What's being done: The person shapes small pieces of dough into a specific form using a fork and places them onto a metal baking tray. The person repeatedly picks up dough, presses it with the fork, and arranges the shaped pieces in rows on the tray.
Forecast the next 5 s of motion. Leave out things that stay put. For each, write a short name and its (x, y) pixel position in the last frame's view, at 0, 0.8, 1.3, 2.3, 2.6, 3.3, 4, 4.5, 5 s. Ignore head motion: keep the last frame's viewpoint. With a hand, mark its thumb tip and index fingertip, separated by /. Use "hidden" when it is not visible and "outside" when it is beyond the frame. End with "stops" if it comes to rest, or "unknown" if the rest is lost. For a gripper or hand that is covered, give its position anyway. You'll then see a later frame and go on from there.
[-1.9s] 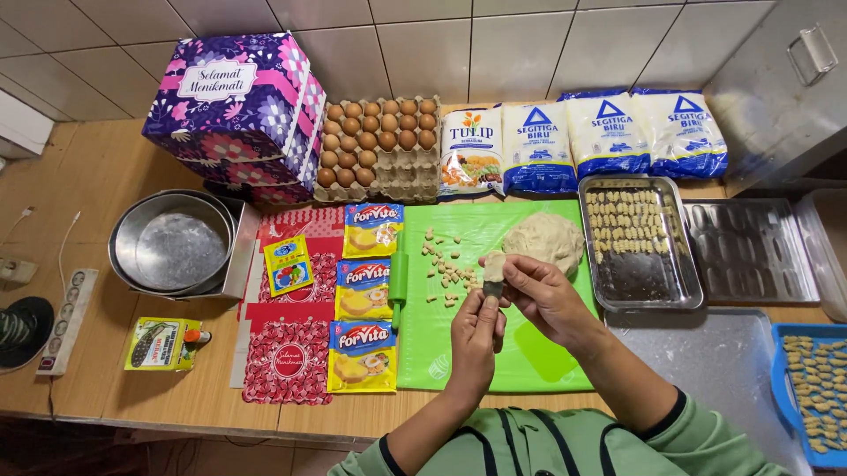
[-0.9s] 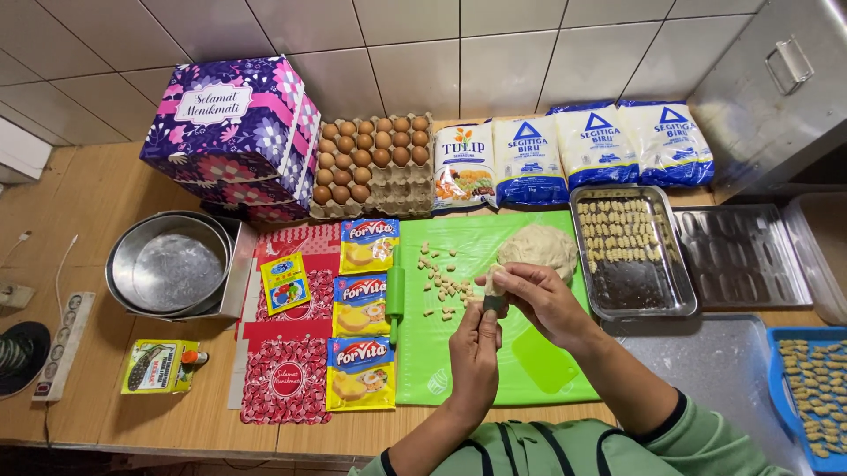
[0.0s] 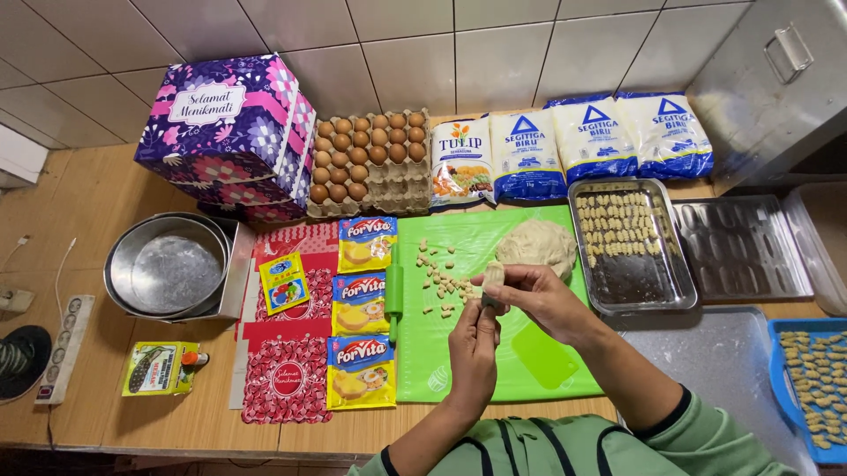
right hand: (489, 291)/(472, 282) (495, 272)/(480, 252) (501, 268)/(482, 250) (488, 287)/(486, 247) (484, 291)/(480, 247) (490, 285)/(489, 235) (494, 276)/(486, 238) (499, 286)/(489, 239) (503, 289)/(494, 240)

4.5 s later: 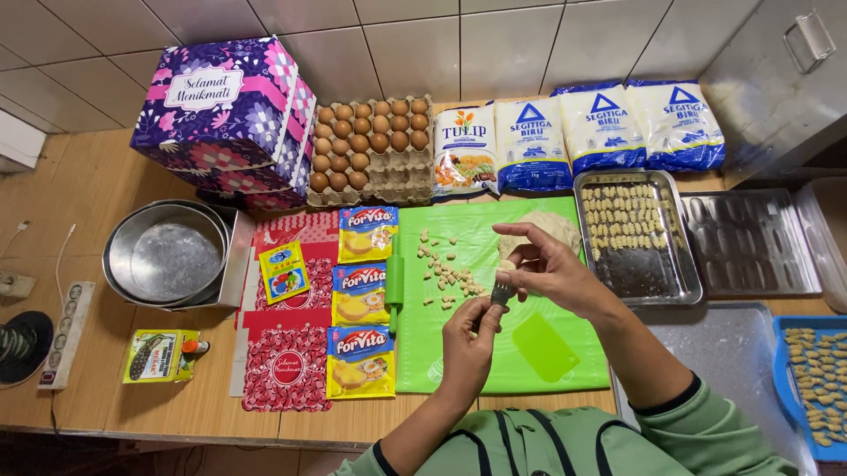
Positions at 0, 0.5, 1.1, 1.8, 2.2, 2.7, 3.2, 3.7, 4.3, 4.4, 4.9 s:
metal fork: (499, 297) (502, 299) (504, 299) (504, 297) (503, 297) (505, 300) (507, 301) (509, 302) (515, 297) (520, 297) (557, 288)
small dough piece: (506, 268) (510, 268) (512, 268) (512, 267) (510, 264) (514, 268) (512, 267) (513, 270) (520, 264) (526, 268) (593, 271)
left hand: (499, 307)/(507, 313) (502, 308)/(508, 318) (504, 307)/(509, 317) (503, 307)/(509, 317) (502, 307)/(509, 315) (504, 310)/(509, 320) (505, 312)/(510, 321) (508, 312)/(512, 321) (511, 307)/(519, 313) (517, 306)/(525, 313) (552, 297)/(558, 306)
right hand: (501, 279)/(492, 231) (505, 282)/(497, 233) (506, 282)/(497, 243) (506, 281)/(502, 252) (512, 255)/(502, 267) (518, 253)/(497, 254) (514, 271)/(500, 258) (516, 276)/(504, 264) (524, 261)/(511, 253) (528, 266)/(518, 255) (598, 271)/(588, 261)

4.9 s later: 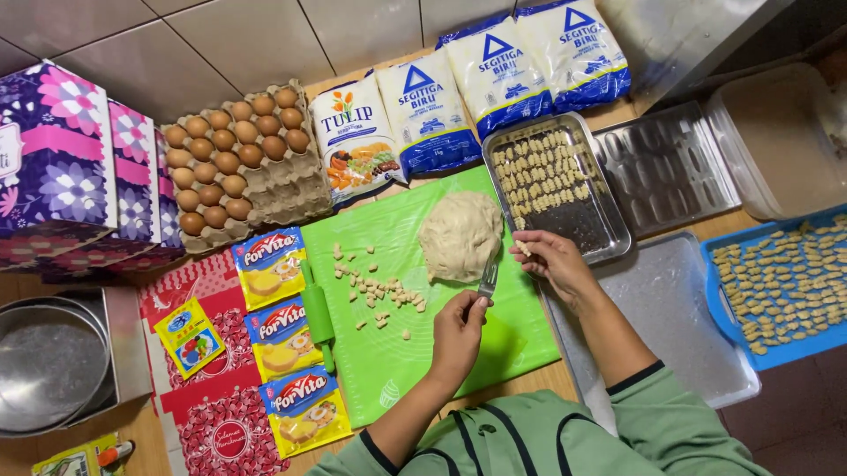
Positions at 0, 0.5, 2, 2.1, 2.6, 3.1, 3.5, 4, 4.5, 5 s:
metal fork: (486, 287) (478, 285) (399, 312) (386, 311) (379, 304) (408, 314) (407, 339) (410, 358) stops
small dough piece: (523, 247) (531, 226) stops
small dough piece: hidden hidden (430, 302) (423, 299) (439, 293) (400, 290) (408, 305) (410, 323) (406, 327) (403, 325)
left hand: (483, 299)/(491, 306) (476, 296)/(483, 301) (398, 323)/(407, 326) (385, 322)/(396, 323) (377, 315)/(389, 314) (405, 329)/(419, 322) (406, 355)/(421, 346) (410, 373)/(426, 366) (409, 376)/(425, 366) (405, 374)/(419, 366)
right hand: (527, 246)/(516, 235) (533, 232)/(534, 219) (440, 305)/(430, 297) (432, 312)/(426, 307) (447, 304)/(442, 297) (409, 295)/(402, 282) (429, 295)/(410, 278) (417, 319)/(406, 314) (407, 335)/(403, 322) (418, 320)/(408, 319)

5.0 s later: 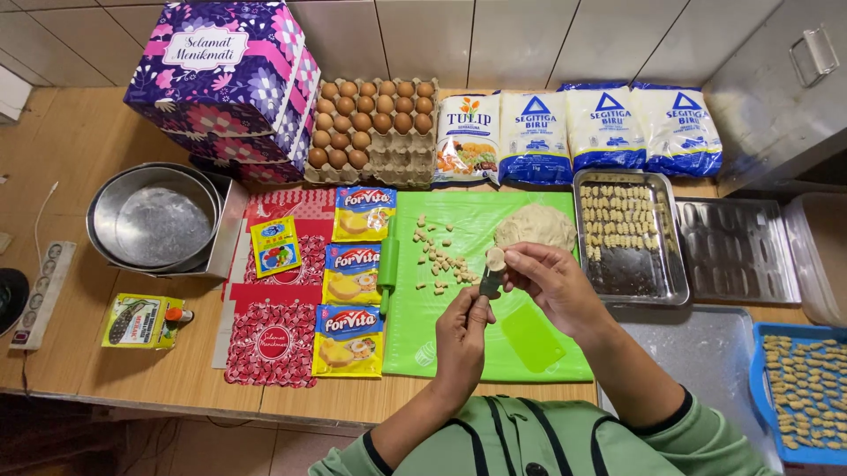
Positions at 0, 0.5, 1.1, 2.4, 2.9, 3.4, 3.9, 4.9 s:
left hand: (484, 298)/(497, 298) (488, 296)/(503, 291) (487, 294)/(501, 293) (487, 287)/(501, 288) stops
right hand: (509, 260)/(498, 259) (495, 269)/(497, 263) (506, 258)/(500, 261) (491, 266)/(495, 257) (485, 261)/(492, 253) (499, 257)/(491, 248) (492, 266)/(487, 253) (497, 252)/(491, 256)

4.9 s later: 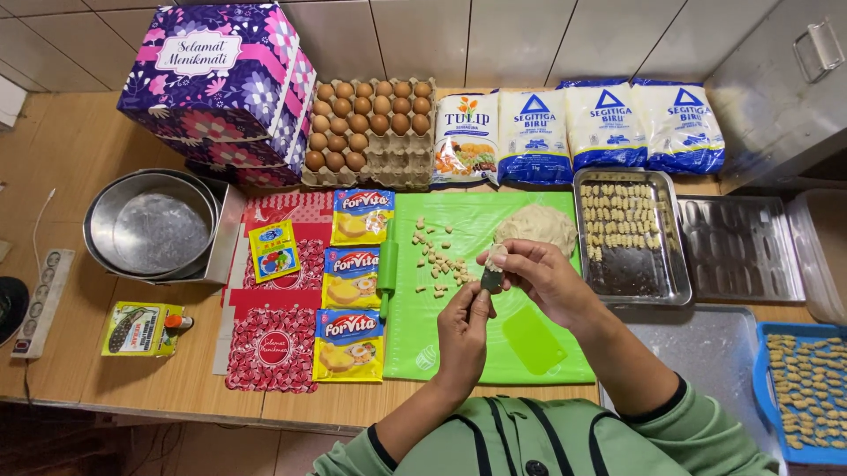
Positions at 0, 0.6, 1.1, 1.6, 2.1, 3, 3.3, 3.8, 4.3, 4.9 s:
right hand: (496, 258)/(490, 262) (486, 276)/(481, 268) (492, 280)/(484, 270) (504, 267)/(494, 270) (494, 272)/(494, 271) (494, 266)/(494, 277) (495, 267)/(494, 271) (503, 252)/(492, 256) (496, 258)/(489, 262) (494, 257)/(481, 257)

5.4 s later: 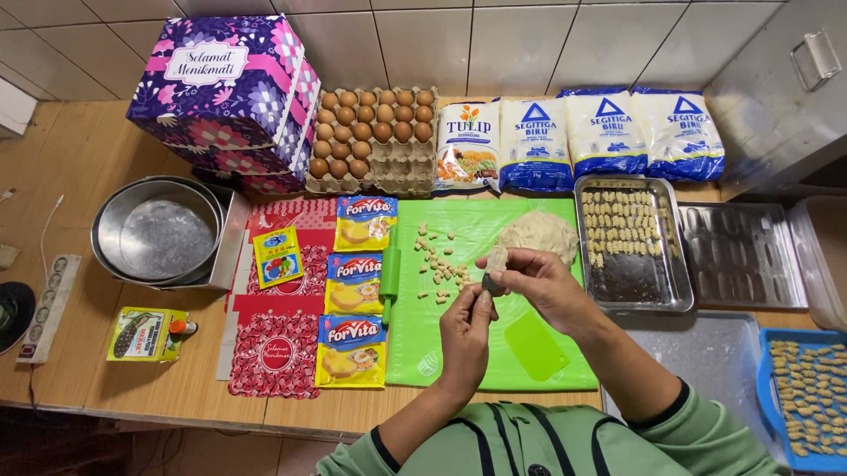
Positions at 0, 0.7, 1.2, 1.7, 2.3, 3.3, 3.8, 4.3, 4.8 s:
metal fork: (490, 286) (493, 289) (493, 291) (491, 294) (475, 295) (479, 292) (489, 293) (507, 296) (518, 309)
small dough piece: (496, 260) (500, 262) (501, 267) (499, 270) (484, 270) (487, 265) (495, 265) (512, 266) (525, 278)
left hand: (488, 293)/(502, 293) (491, 297)/(503, 304) (490, 300)/(502, 305) (490, 303)/(503, 305) (474, 304)/(487, 308) (480, 301)/(494, 303) (488, 303)/(503, 307) (506, 307)/(520, 305) (516, 318)/(530, 320)
right hand: (492, 277)/(479, 262) (507, 277)/(490, 270) (513, 262)/(491, 262) (502, 262)/(485, 266) (486, 270)/(473, 280) (487, 277)/(470, 272) (504, 279)/(503, 272) (517, 271)/(518, 264) (518, 288)/(527, 281)

